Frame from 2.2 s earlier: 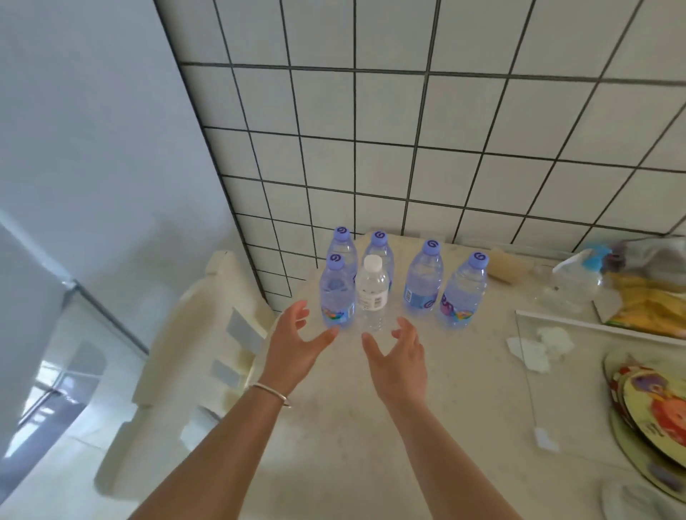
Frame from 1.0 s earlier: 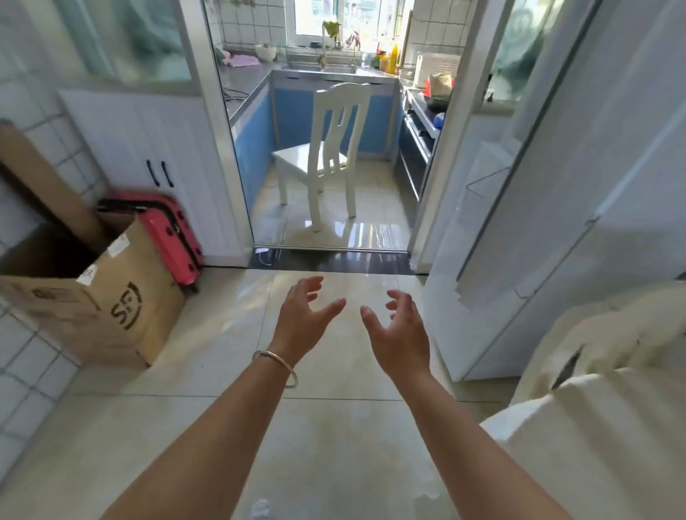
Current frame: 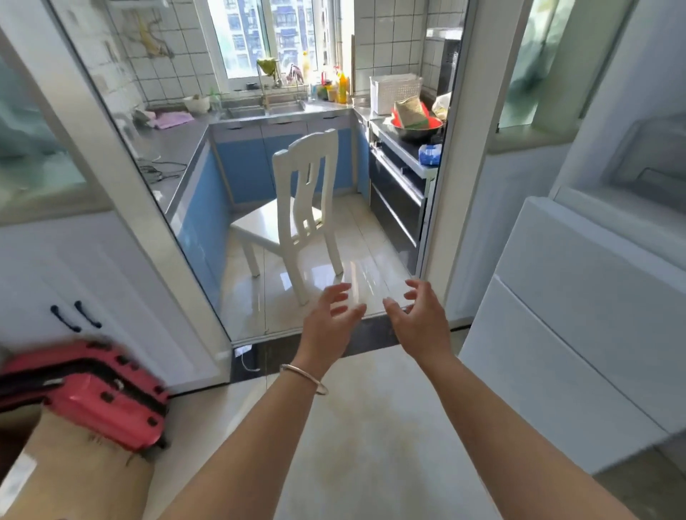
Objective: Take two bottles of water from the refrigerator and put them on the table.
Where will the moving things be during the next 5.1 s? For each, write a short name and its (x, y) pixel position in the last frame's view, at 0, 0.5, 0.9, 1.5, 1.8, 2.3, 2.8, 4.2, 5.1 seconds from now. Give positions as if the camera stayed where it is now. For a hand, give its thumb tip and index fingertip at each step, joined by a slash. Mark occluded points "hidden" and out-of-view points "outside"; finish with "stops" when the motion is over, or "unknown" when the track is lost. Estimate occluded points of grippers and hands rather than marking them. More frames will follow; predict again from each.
white-capped water bottle with red and white label: hidden outside outside outside outside outside outside (592, 426) hidden
left hand: (364, 302)/(351, 284) (459, 198)/(450, 189) (557, 159)/(558, 149) outside outside outside outside (588, 455)/(666, 488) unknown
right hand: (386, 294)/(405, 279) (482, 194)/(500, 190) (572, 149)/(595, 146) outside outside outside outside (586, 482)/outside unknown

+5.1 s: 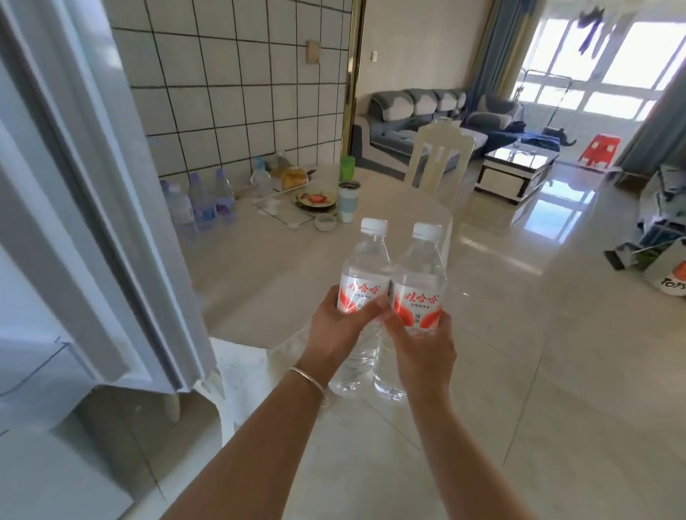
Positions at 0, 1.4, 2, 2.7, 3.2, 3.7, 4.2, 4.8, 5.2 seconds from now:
white-capped water bottle with red and white label: (361, 305) (228, 188) (211, 201) (217, 197) (217, 197) (217, 197) hidden hidden hidden
white-capped water bottle with red and white label: (415, 310) (253, 185) (238, 193) (236, 197) (236, 197) (236, 197) hidden hidden hidden
left hand: (389, 298)/(369, 291) (245, 198)/(227, 200) (226, 214)/(208, 209) (229, 217)/(206, 214) (240, 183)/(211, 175) (313, 203)/(269, 208) unknown
right hand: (384, 306)/(415, 308) (243, 197)/(256, 190) (231, 204)/(241, 195) (238, 209)/(247, 204) (252, 173)/(242, 159) (320, 190)/(273, 166) outside unknown

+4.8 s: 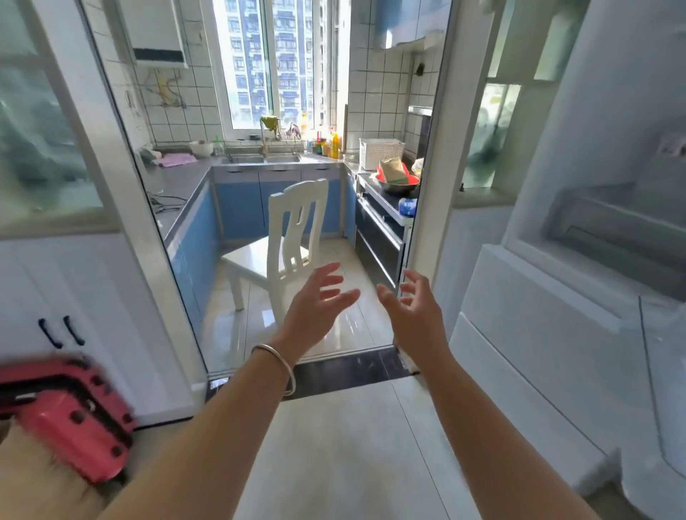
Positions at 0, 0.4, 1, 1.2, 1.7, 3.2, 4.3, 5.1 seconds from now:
white-capped water bottle with red and white label: hidden hidden outside outside outside (600, 191) outside hidden
white-capped water bottle with red and white label: hidden hidden outside outside outside (623, 200) outside hidden
left hand: (358, 285)/(342, 262) (418, 212)/(409, 195) (557, 185)/(561, 174) (608, 184)/(612, 172) outside (605, 180)/(619, 192) outside unknown
right hand: (380, 279)/(404, 264) (440, 209)/(457, 204) (570, 187)/(593, 186) (625, 182)/(654, 183) outside (611, 192)/(631, 198) outside unknown

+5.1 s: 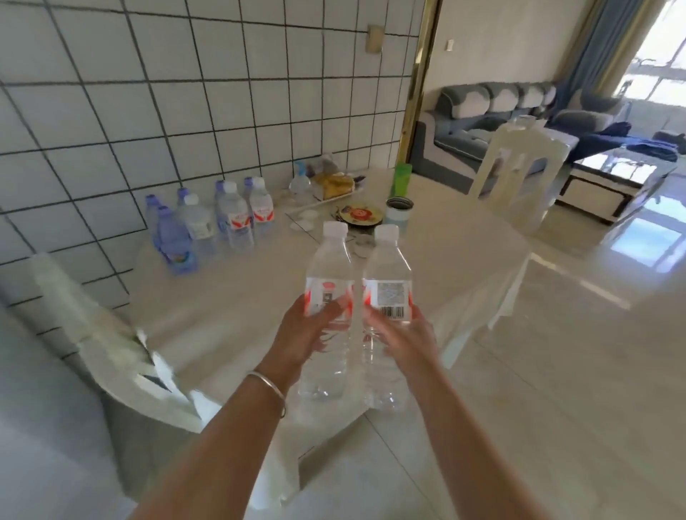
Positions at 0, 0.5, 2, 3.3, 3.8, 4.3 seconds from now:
white-capped water bottle with red and white label: (328, 309) (265, 273) (174, 259) hidden hidden hidden
white-capped water bottle with red and white label: (387, 313) (311, 252) (211, 243) hidden hidden hidden
left hand: (356, 296)/(351, 298) (280, 249)/(275, 259) (198, 256)/(186, 259) outside unknown
right hand: (362, 306)/(379, 303) (296, 250)/(299, 258) (207, 261)/(211, 240) outside/(242, 509) unknown

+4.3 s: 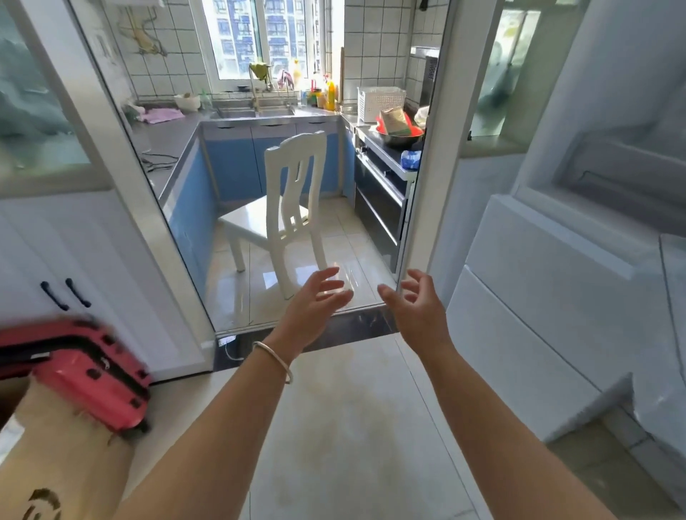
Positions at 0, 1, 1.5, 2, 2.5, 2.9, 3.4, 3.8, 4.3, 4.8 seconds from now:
white-capped water bottle with red and white label: hidden outside outside outside outside outside (607, 104) (545, 150) (470, 342) hidden
white-capped water bottle with red and white label: hidden outside outside outside outside outside (625, 109) (559, 187) (406, 432) hidden
left hand: (351, 288)/(341, 269) (545, 154)/(551, 144) (660, 105)/(664, 98) outside/(683, 86) outside outside (610, 116)/(629, 122) (537, 171)/(569, 181) (441, 382)/(506, 430) unknown
right hand: (381, 281)/(405, 266) (577, 160)/(593, 162) (674, 110)/outside outside outside outside (617, 131)/(635, 129) (562, 202)/(590, 216) (419, 413)/outside unknown

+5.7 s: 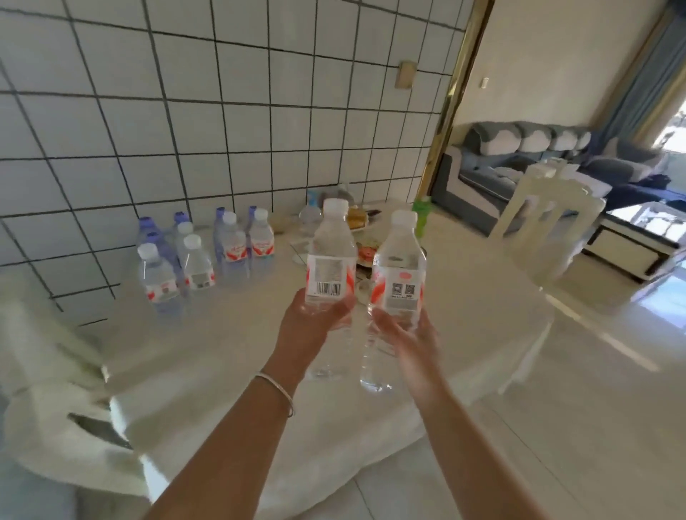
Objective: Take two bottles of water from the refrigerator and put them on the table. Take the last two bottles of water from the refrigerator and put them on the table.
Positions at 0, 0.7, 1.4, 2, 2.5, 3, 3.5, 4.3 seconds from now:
white-capped water bottle with red and white label: (330, 285) (253, 237) (241, 257) (244, 260) (244, 260) (244, 260) hidden hidden
white-capped water bottle with red and white label: (396, 297) (291, 234) (276, 254) (276, 255) (276, 255) hidden hidden hidden
left hand: (360, 297)/(342, 290) (275, 260)/(263, 247) (260, 286)/(235, 270) (262, 289)/(236, 275) (239, 320)/(208, 316) outside unknown
right hand: (369, 310)/(382, 301) (275, 252)/(288, 251) (268, 280)/(281, 264) (270, 285)/(286, 265) (259, 305)/(257, 288) outside unknown

